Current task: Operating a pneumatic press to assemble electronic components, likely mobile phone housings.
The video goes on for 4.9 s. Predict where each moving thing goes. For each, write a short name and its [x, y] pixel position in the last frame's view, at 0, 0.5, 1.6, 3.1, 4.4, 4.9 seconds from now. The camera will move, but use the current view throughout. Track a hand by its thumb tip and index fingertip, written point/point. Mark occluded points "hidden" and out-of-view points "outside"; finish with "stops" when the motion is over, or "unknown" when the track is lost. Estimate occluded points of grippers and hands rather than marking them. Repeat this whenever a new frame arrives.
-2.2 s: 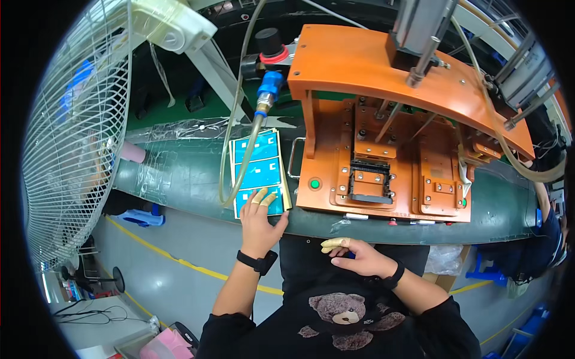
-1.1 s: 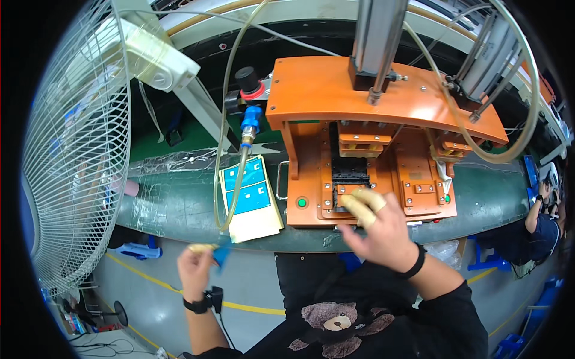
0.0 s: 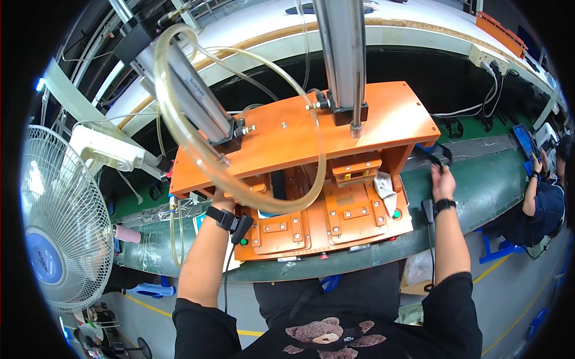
black phone housing frame: hidden hidden [432, 126] [277, 219] [277, 225] [277, 225]
blue adhesive film: [274, 193] [265, 207] [263, 212] hidden hidden hidden
blue adhesive film: [205, 243] [205, 243] [205, 243] [205, 243] [214, 241] [181, 284]
left hand: [237, 171]/[238, 162] [241, 177]/[240, 169] [242, 247]/[237, 229] [266, 250]/[268, 220] [208, 238]/[208, 235] [174, 292]/[169, 280]
right hand: [440, 163]/[434, 163] [421, 150]/[418, 152] [426, 124]/[432, 125] [325, 288]/[316, 281] [245, 288]/[234, 269] [267, 275]/[257, 256]

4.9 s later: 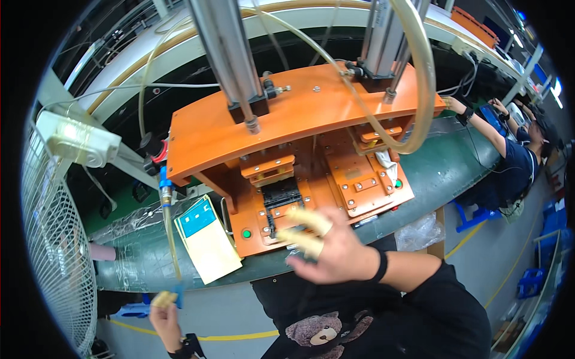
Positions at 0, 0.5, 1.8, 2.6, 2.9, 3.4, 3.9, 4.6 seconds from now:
black phone housing frame: [285, 205] [348, 229] hidden hidden hidden hidden hidden hidden
black phone housing frame: hidden hidden hidden [419, 112] [446, 170] [327, 231] [283, 201] [286, 203]
blue adhesive film: [178, 294] [282, 236] [270, 194] [280, 187] [280, 187] [280, 187] hidden hidden
left hand: [171, 304]/[162, 292] [256, 224]/[252, 205] [243, 193]/[236, 176] [285, 237]/[268, 203] [292, 262]/[271, 230] [322, 283]/[325, 256] [273, 230]/[276, 198] [266, 261]/[246, 239]
right hand: [292, 262]/[282, 241] [420, 214]/[413, 206] [395, 119]/[395, 117] [424, 115]/[421, 119] [457, 201]/[431, 187] [358, 274]/[311, 261] [338, 277]/[320, 265] [332, 286]/[316, 274]

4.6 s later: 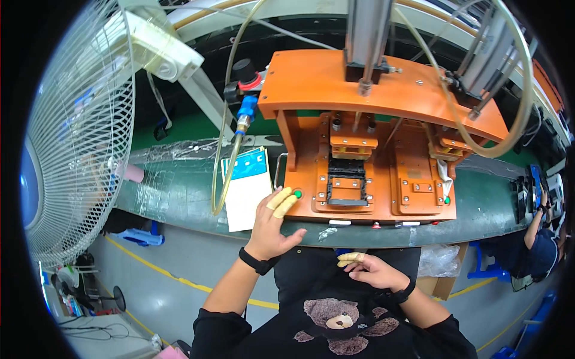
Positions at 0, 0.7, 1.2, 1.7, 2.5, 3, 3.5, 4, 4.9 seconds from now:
black phone housing frame: [347, 180] [347, 180] [347, 180] [347, 180] [347, 180] [424, 212] [478, 171] hidden hidden
blue adhesive film: [246, 165] [242, 190] [274, 234] [311, 235] [330, 248] [328, 199] [343, 153] [337, 161] [344, 158]
pale yellow backing sheet: [248, 190] [250, 212] [296, 258] [418, 265] hidden hidden hidden hidden hidden
left hand: [303, 228]/[293, 199] [259, 253]/[256, 249] [299, 260]/[286, 243] [277, 235]/[282, 225] [330, 254]/[333, 245] [310, 179]/[313, 171] [325, 135]/[327, 125] [326, 149]/[327, 137] [307, 185]/[305, 166]
right hand: [351, 276]/[340, 259] [307, 259]/[297, 241] [303, 256]/[296, 248] [431, 270]/[430, 266] [363, 231]/[368, 209] [465, 222]/[463, 205] [485, 195]/[484, 189] [450, 149]/[446, 153] [446, 147]/[441, 149]

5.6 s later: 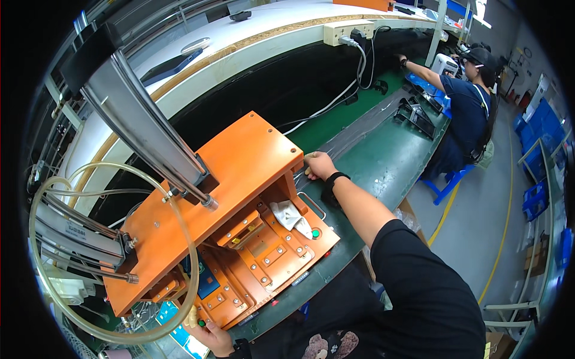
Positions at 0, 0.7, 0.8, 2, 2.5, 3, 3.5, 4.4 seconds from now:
black phone housing frame: hidden hidden hidden [358, 154] [253, 319] [209, 294] stops
left hand: [207, 320]/[192, 307] [208, 321]/[193, 307] [208, 322]/[193, 307] [206, 331]/[192, 320] [279, 349]/[259, 334] [219, 315]/[204, 289] [230, 327]/[197, 296] [219, 336]/[199, 333]
right hand: [306, 158]/[303, 161] [305, 158]/[304, 157] [305, 158]/[305, 154] [375, 168]/[364, 173] [296, 340]/[265, 330] [319, 312]/[296, 300] [310, 327]/[291, 317] [277, 341]/[261, 335]

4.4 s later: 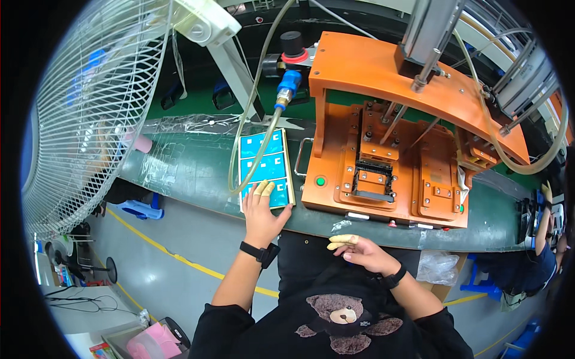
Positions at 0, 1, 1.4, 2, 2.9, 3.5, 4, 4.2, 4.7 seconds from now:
black phone housing frame: [373, 180] [373, 180] [373, 180] [373, 180] [453, 221] [482, 173] hidden hidden hidden
blue adhesive film: [267, 194] [267, 194] [270, 196] [193, 180] [375, 208] [359, 156] [371, 152] [376, 152] [379, 156]
left hand: [287, 206]/[272, 187] [291, 208]/[277, 190] [269, 195]/[265, 191] [172, 184]/[174, 181] [339, 190]/[341, 184] [338, 127]/[339, 112] [345, 125]/[345, 113] [352, 121]/[352, 111] [313, 172]/[312, 154]
right hand: [344, 257]/[333, 240] [310, 255]/[300, 240] [286, 242]/[281, 215] [288, 240]/[282, 214] [490, 230]/[488, 219] [486, 198]/[483, 192] [468, 156]/[460, 156] [463, 157]/[458, 157] [475, 151]/[483, 153]

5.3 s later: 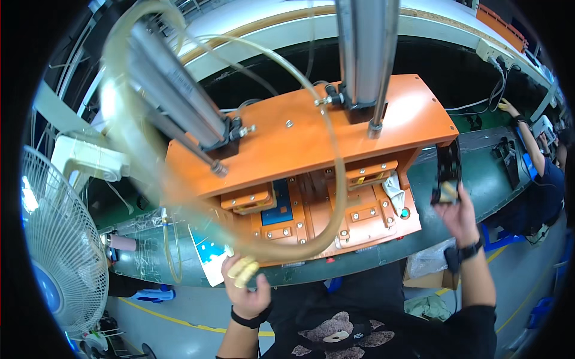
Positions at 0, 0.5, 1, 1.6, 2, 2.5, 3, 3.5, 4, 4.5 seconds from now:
black phone housing frame: [447, 171] [334, 262] [274, 235] [273, 230] [269, 235] [269, 235] [269, 235] [269, 235] [380, 253] [442, 147]
blue adhesive film: [278, 206] [278, 206] hidden hidden hidden hidden hidden hidden hidden [435, 141]
blue adhesive film: [214, 260] [214, 260] [214, 260] [214, 260] [214, 260] [214, 260] [212, 279] [211, 296] [273, 245] [278, 208]
left hand: [260, 276]/[254, 265] [320, 314]/[324, 286] [272, 256]/[270, 229] [272, 255]/[273, 222] [260, 272]/[250, 248] [242, 249]/[229, 238] [189, 239]/[189, 237] [205, 300]/[195, 286] [250, 232]/[250, 209] [248, 199]/[249, 188]
right hand: [461, 183]/[447, 183] [355, 306]/[324, 280] [328, 256]/[313, 260] [342, 275]/[337, 274] [331, 278]/[329, 276] [277, 298]/[273, 288] [252, 291]/[240, 273] [286, 271]/[275, 255] [449, 238]/[443, 229] [448, 158]/[443, 156]

